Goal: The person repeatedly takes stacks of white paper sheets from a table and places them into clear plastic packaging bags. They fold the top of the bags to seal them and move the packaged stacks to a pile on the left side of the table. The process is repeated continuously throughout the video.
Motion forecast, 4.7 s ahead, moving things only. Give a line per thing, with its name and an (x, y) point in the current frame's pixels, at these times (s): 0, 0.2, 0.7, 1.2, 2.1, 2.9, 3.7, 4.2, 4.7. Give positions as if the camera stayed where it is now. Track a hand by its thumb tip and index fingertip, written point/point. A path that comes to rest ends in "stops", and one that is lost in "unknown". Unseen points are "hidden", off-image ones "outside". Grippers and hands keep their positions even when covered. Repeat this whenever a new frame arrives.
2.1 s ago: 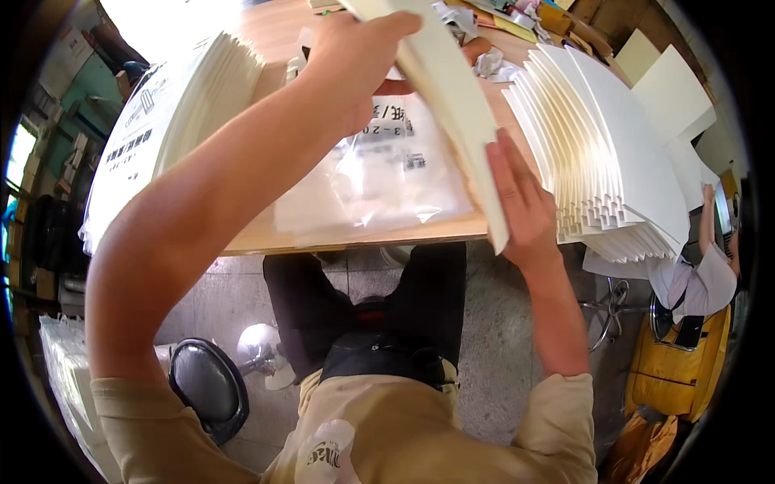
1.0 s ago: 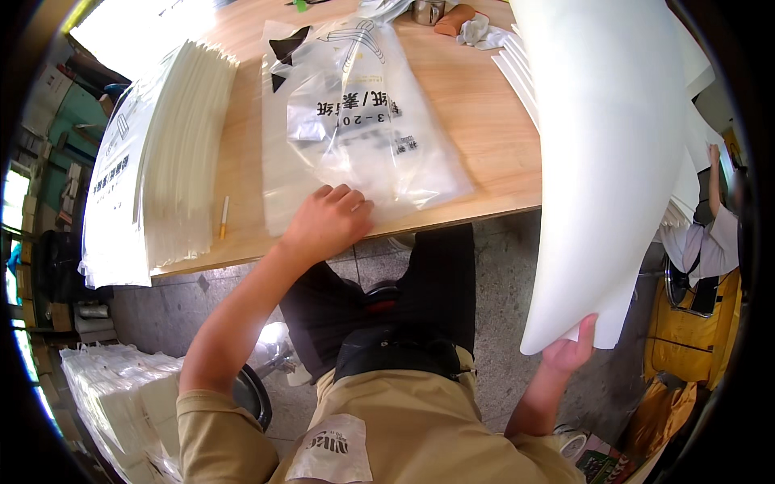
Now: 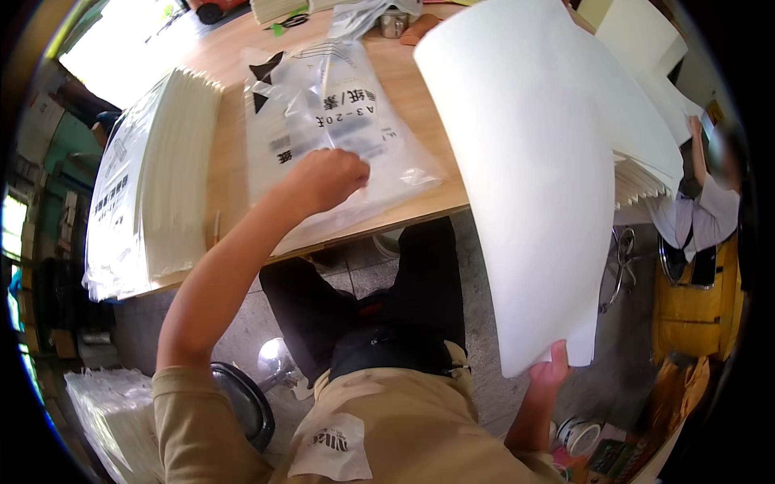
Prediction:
stack of white paper sheets: (533, 181) (535, 191) (462, 231) (436, 243) (423, 224) (435, 229) (394, 204) (368, 170) (363, 178)
clear printed plastic bag: (333, 127) (334, 132) (345, 120) (362, 110) (367, 108) (369, 117) (324, 140) (297, 108) (304, 119)
left hand: (359, 181)/(356, 176) (364, 148)/(358, 144) (377, 69)/(366, 71) (369, 68)/(357, 65) (395, 71)/(381, 70) (373, 106)/(370, 105) (467, 225)/(475, 216) (447, 186)/(453, 177) (390, 179)/(393, 172)
right hand: (558, 344)/(568, 314) (559, 354)/(571, 325) (510, 376)/(516, 362) (491, 353)/(490, 341) (486, 346)/(501, 326) (493, 340)/(499, 323) (476, 327)/(487, 305) (470, 311)/(480, 287) (468, 318)/(477, 291)

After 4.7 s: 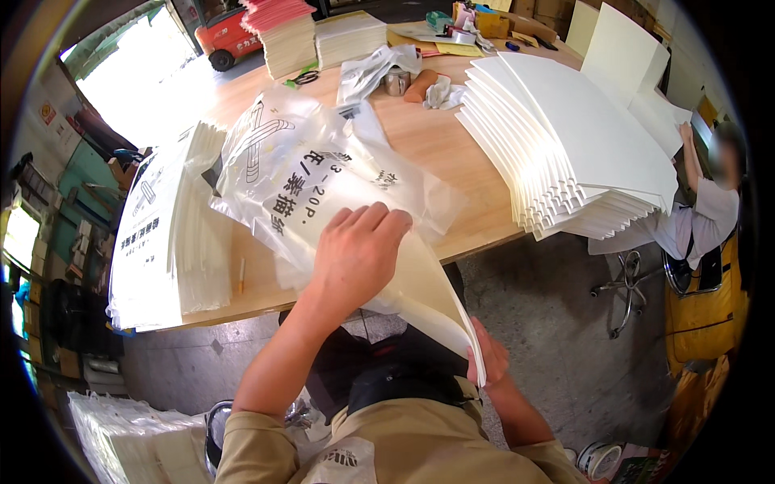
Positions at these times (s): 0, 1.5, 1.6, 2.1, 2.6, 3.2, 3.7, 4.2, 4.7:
stack of white paper sheets: (375, 230) (381, 242) (382, 235) (395, 180) (390, 179) (370, 190) (362, 202) (375, 199) (375, 195)
clear printed plastic bag: (327, 181) (374, 236) (376, 231) (389, 187) (381, 185) (364, 194) (361, 202) (374, 203) (375, 199)
left hand: (399, 232)/(401, 226) (514, 314)/(513, 309) (520, 323)/(519, 318) (408, 321)/(380, 286) (366, 292)/(370, 278) (343, 289)/(343, 279) (341, 287)/(338, 279) (379, 278)/(383, 272) (431, 254)/(426, 252)
right hand: (472, 349)/(479, 325) (456, 333)/(461, 309) (452, 318)/(456, 294) (455, 261)/(457, 261) (443, 241)/(448, 240) (411, 240)/(428, 222) (436, 250)/(438, 224) (449, 228)/(451, 213) (438, 245)/(429, 233)

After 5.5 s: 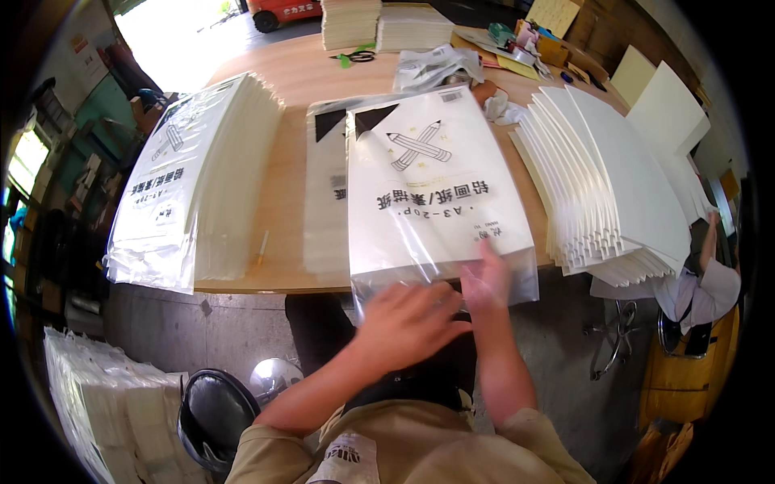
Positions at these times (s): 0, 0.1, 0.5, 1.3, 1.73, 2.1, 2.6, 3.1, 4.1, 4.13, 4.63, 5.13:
stack of white paper sheets: (430, 181) (431, 174) (290, 122) (168, 163) stops
clear printed plastic bag: (430, 191) (431, 186) (292, 135) (165, 175) stops
clear printed plastic bag: (329, 188) (329, 188) (329, 188) (329, 188) (329, 188) (329, 188) (329, 188) (415, 188) (399, 188) (398, 189) (393, 184) (391, 184)
left hand: (452, 316)/(455, 290) (375, 270)/(345, 230) (230, 203)/(203, 172) (119, 219)/(120, 211) (117, 214)/(118, 206) (106, 225)/(96, 205) (403, 281)/(401, 263) (396, 266)/(395, 265) (394, 239)/(382, 240) (394, 236)/(382, 238) (375, 154)/(367, 151) (416, 217)/(409, 216)
right hand: (484, 237)/(481, 222) (490, 239)/(487, 222) (380, 169)/(374, 147) (190, 223)/(205, 181) (211, 229)/(225, 183) (629, 264)/(636, 249) (447, 280)/(450, 259) (441, 277)/(443, 256) (424, 257)/(417, 251) (424, 257)/(418, 252) (430, 265)/(429, 252) (442, 225)/(429, 220)

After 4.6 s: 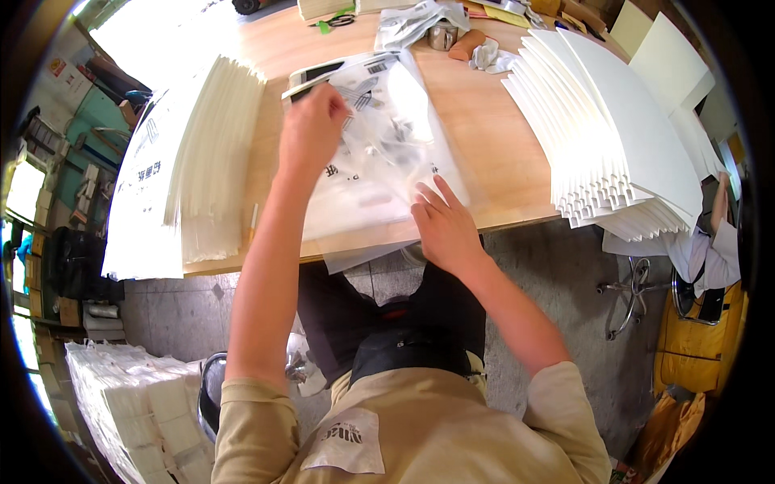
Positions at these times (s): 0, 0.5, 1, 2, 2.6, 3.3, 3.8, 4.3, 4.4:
clear printed plastic bag: (369, 139) (371, 136) (366, 129) (388, 131) (389, 129) (431, 94) (453, 121) (417, 118) (409, 126)
clear printed plastic bag: hidden hidden hidden (308, 184) (308, 184) (352, 186) (357, 170) (343, 150) (312, 157)
left hand: (348, 111)/(340, 109) (400, 172)/(392, 171) (402, 171)/(400, 162) (464, 247)/(463, 227) (435, 264)/(437, 239) (350, 231)/(341, 213) (376, 205)/(365, 178) (344, 160)/(332, 136) (344, 157)/(329, 133)
right hand: (422, 222)/(419, 208) (430, 178)/(416, 174) (425, 150)/(409, 141) (466, 151)/(447, 151) (474, 138)/(452, 141) (494, 108)/(466, 113) (446, 40)/(419, 51) (402, 26)/(374, 36) (405, 32)/(370, 40)

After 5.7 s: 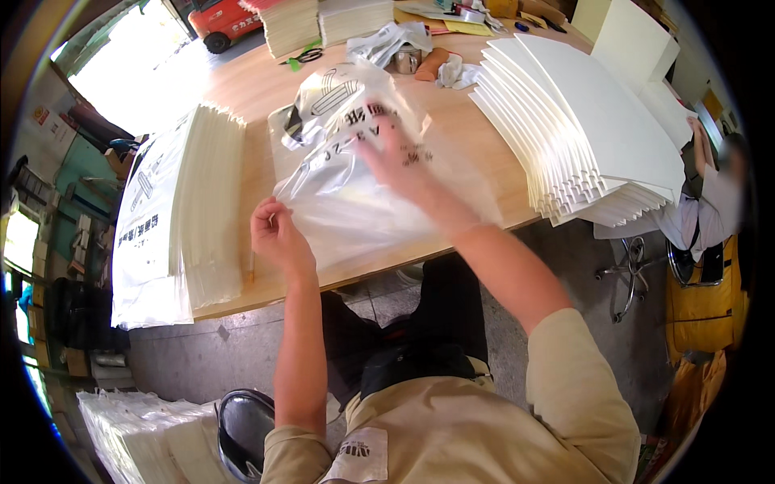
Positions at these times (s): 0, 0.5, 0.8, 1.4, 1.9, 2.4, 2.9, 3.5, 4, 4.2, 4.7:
clear printed plastic bag: (363, 151) (361, 156) (368, 166) (382, 178) stops
stack of white paper sheets: (608, 115) (608, 115) (608, 115) (608, 115) (600, 118) (601, 117) (607, 109) (616, 97) (469, 132) (407, 177) (324, 218)
left hand: (284, 207)/(284, 207) (290, 207)/(290, 202) (296, 218)/(296, 213) (293, 215)/(285, 202) (358, 229)/(357, 213) (371, 249)/(370, 237) (372, 257)/(371, 247) (377, 262)/(377, 250) (342, 175)/(373, 154) (332, 224)/(342, 210) (291, 254)/(319, 224)
right hand: (356, 147)/(372, 111) (362, 139)/(369, 108) (370, 231)/(370, 191) (602, 236)/(591, 230) (665, 177)/(663, 189) (667, 176)/(673, 181) (679, 152)/(673, 152) (674, 153)/(676, 143) (615, 185)/(611, 160) (549, 246)/(551, 212) (464, 306)/(436, 314)

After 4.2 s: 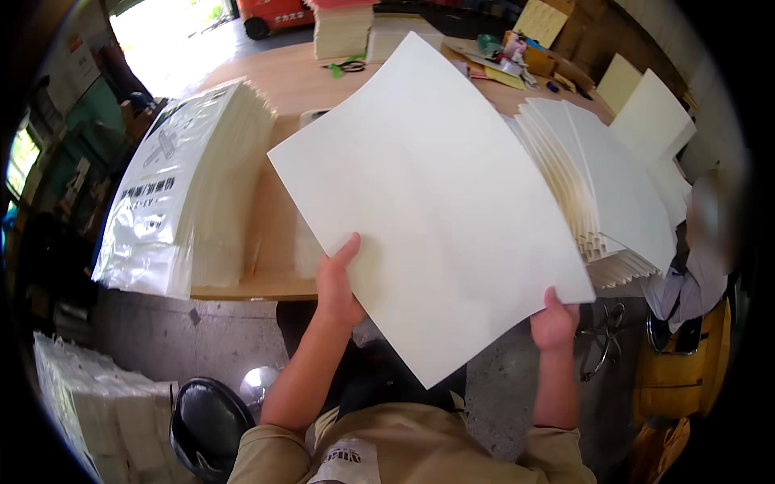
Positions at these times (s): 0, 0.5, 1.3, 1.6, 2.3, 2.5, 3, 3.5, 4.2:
stack of white paper sheets: (430, 206) (342, 228) (351, 251) (357, 250) (417, 208) (431, 194) (439, 202) (565, 211) (590, 238)
left hand: (357, 234)/(366, 223) (313, 254)/(340, 231) (311, 228)/(327, 220) (317, 224)/(328, 216) (385, 178)/(388, 169) (405, 161)/(402, 151) (426, 158)/(426, 152) (423, 305)/(428, 272) (411, 270)/(404, 271)
right hand: (547, 290)/(552, 260) (461, 334)/(437, 337) (442, 321)/(425, 313) (446, 311)/(436, 294) (483, 308)/(485, 304) (505, 294)/(522, 281) (497, 281)/(490, 272) (571, 310)/(565, 281) (580, 368)/(569, 344)

